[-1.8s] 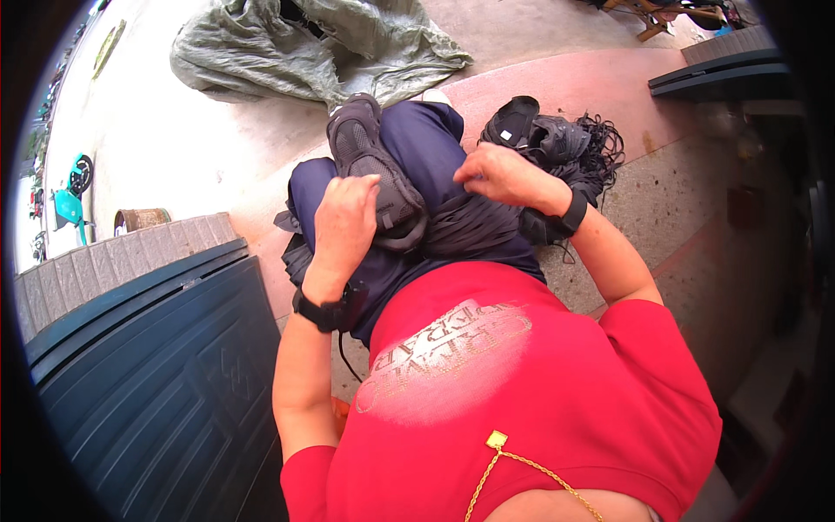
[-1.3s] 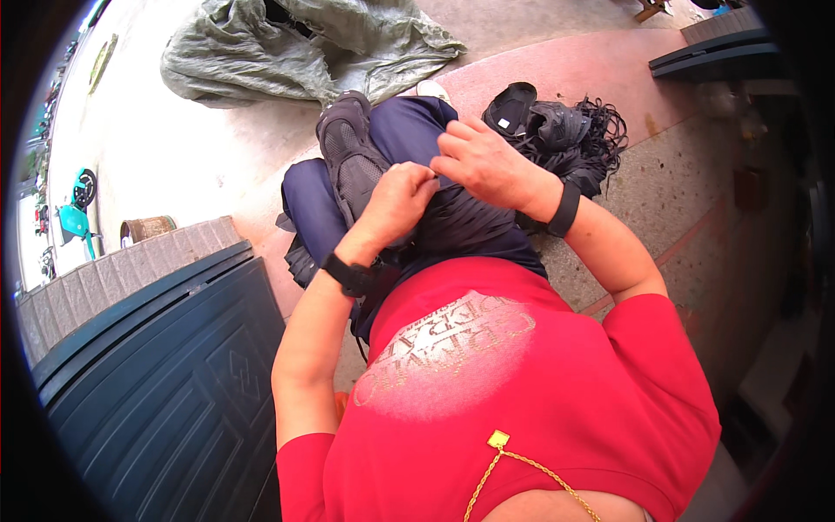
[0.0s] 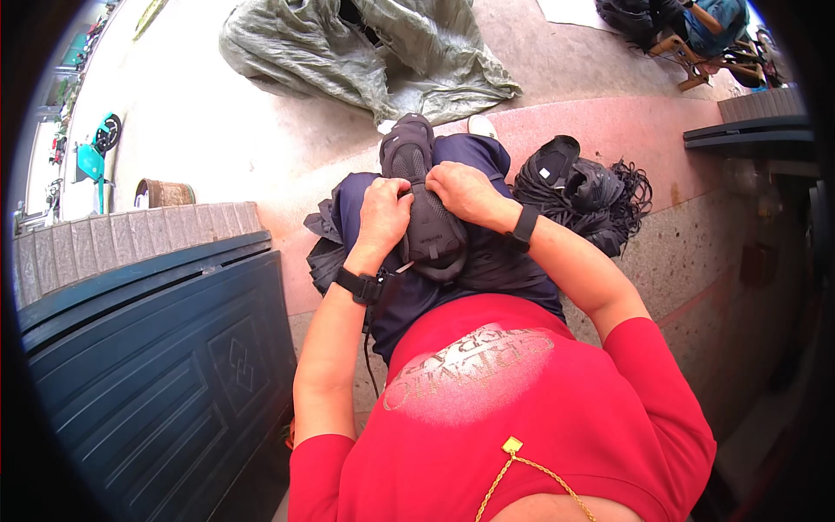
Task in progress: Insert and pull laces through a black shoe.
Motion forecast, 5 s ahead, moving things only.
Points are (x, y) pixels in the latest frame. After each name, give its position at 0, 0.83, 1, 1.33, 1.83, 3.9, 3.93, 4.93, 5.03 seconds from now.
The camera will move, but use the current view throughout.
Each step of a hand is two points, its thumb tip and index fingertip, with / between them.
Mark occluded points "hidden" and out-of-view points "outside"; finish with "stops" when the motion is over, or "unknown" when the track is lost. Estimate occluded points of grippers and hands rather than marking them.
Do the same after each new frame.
black shoelace: (419, 188) (415, 185) (411, 187) (413, 187) (410, 190) (438, 186) (438, 186) (421, 183) (415, 182)
left hand: (407, 196)/(403, 186) (401, 191)/(402, 188) (399, 190)/(401, 188) (401, 193)/(402, 189) (405, 197)/(400, 192) (424, 184)/(425, 187) (425, 182)/(425, 185) (411, 174)/(406, 170) (400, 175)/(396, 165)
right hand: (431, 185)/(434, 185) (426, 185)/(422, 180) (422, 187)/(417, 181) (428, 184)/(422, 181) (416, 190)/(410, 185) (469, 212)/(468, 209) (469, 213)/(468, 210) (431, 180)/(437, 176) (431, 191)/(440, 179)

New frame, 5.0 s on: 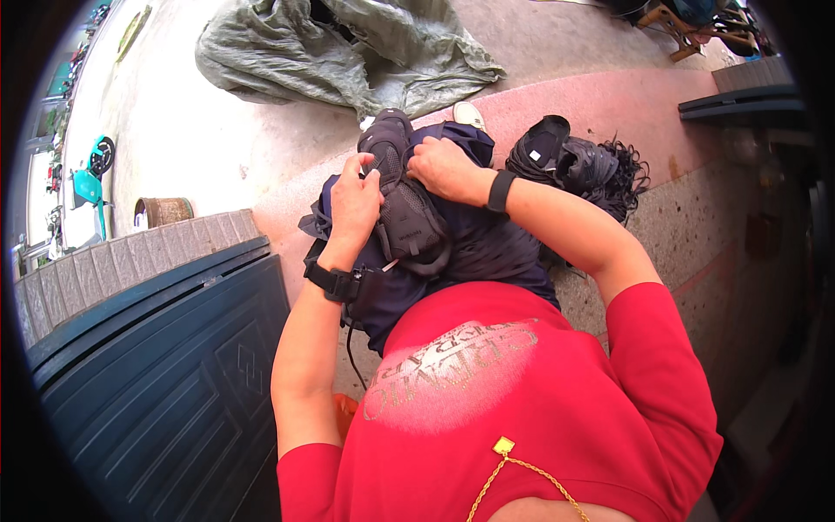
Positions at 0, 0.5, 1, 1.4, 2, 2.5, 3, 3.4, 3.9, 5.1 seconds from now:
black shoe: (404, 192) (410, 197) (398, 190) (390, 194) (397, 197) (396, 197) (394, 193) (391, 203) (391, 203) (418, 184)
black shoelace: (394, 179) (406, 182) (402, 195) (374, 204) (382, 173) (390, 183) (378, 187) (398, 193) (387, 168) (459, 138)
left hand: (377, 174)/(373, 164) (411, 192)/(396, 193) (398, 207)/(389, 209) (360, 210)/(360, 197) (372, 184)/(368, 185) (381, 191)/(371, 184) (375, 198)/(374, 195) (393, 213)/(391, 199) (385, 180)/(385, 176) (366, 172)/(370, 163)
right hand: (412, 187)/(421, 173) (422, 188)/(420, 180) (413, 208)/(403, 192) (382, 209)/(386, 199) (384, 178)/(397, 172) (393, 174)/(401, 175) (392, 198)/(396, 197) (411, 218)/(421, 216) (392, 166)/(379, 171) outside

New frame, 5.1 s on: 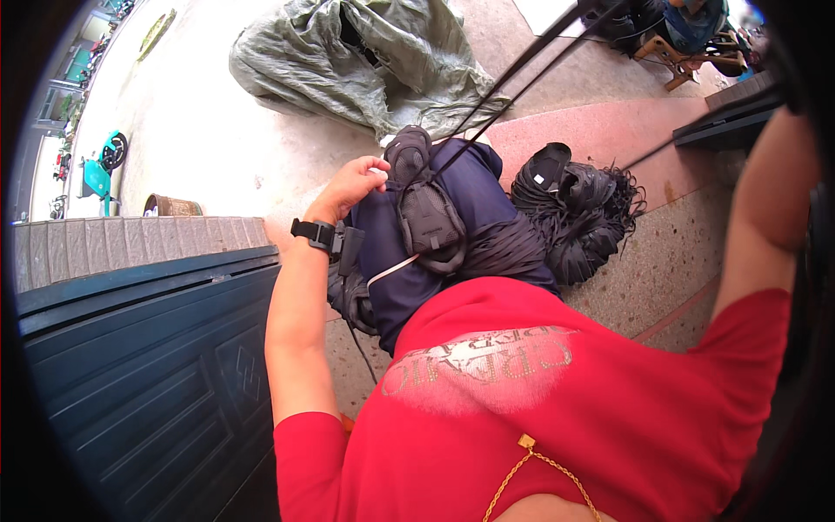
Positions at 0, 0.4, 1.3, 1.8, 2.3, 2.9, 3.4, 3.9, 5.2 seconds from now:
black shoe: (423, 198) (411, 208) stops
black shoelace: (459, 146) (433, 142) (438, 121) (455, 135) (411, 198) (396, 201) (398, 202) (399, 200) (404, 190)
left hand: (376, 188)/(378, 182) (390, 190)/(388, 181) (405, 186)/(396, 182) (426, 184)/(425, 179) (93, 303)/(97, 314) (344, 198)/(355, 209) (378, 216)/(378, 216) (375, 212)/(371, 216) (394, 190)/(387, 187)

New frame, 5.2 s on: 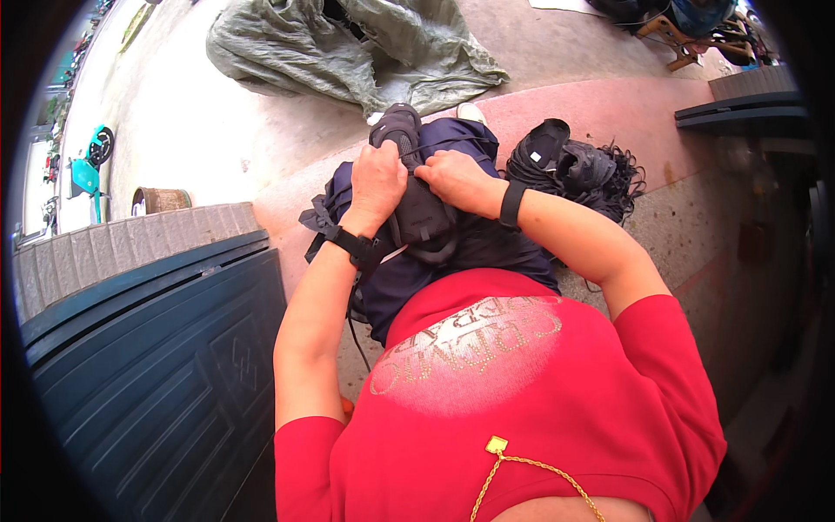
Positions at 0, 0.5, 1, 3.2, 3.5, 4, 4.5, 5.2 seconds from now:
black shoelace: (411, 163) (439, 147) (432, 175) (407, 182) (412, 179) (422, 180) (407, 176) (409, 176)
left hand: (400, 162)/(393, 158) (419, 147)/(412, 138) (374, 180)/(376, 167) (249, 181)/(248, 184) (403, 198)/(393, 197) (419, 197)/(418, 181) (386, 189)/(386, 190) (393, 196)/(379, 192)
right hand: (431, 184)/(427, 179) (464, 99)/(450, 95) unknown

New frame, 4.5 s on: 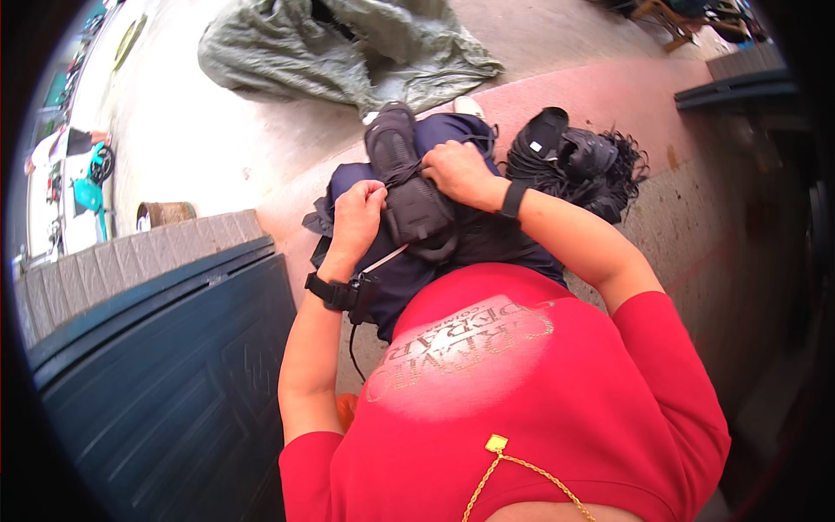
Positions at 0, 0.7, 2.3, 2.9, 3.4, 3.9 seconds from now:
black shoelace: (403, 175) (405, 174) (405, 177) (385, 184) (430, 142) (398, 190)
left hand: (382, 190)/(383, 190) (390, 196)/(376, 192) (376, 189)/(372, 176) (361, 199)/(360, 199) (396, 165)/(394, 154) (132, 203)/(132, 205)
right hand: (428, 174)/(433, 169) (431, 184)/(444, 171) outside (394, 196)/(397, 191) unknown

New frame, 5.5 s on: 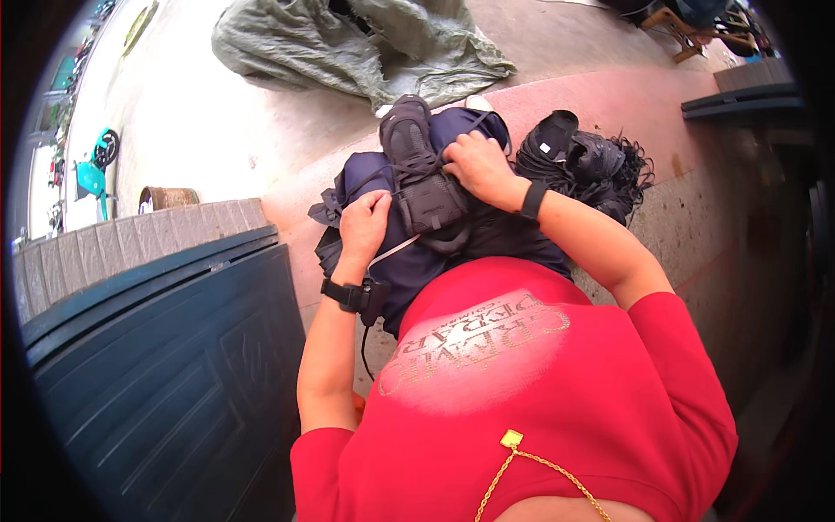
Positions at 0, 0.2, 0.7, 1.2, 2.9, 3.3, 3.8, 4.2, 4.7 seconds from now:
black shoelace: (417, 167) (417, 165) (419, 164) (418, 165) (434, 167) (503, 82) (416, 169) (426, 163) (415, 164)
left hand: (385, 197)/(383, 194) (388, 191)/(385, 187) (388, 181)/(387, 183) (396, 185)/(391, 185) (386, 162)/(388, 157) (517, 161)/(514, 143) (509, 141)/(523, 152) (396, 153)/(395, 148) (498, 151)/(499, 145)

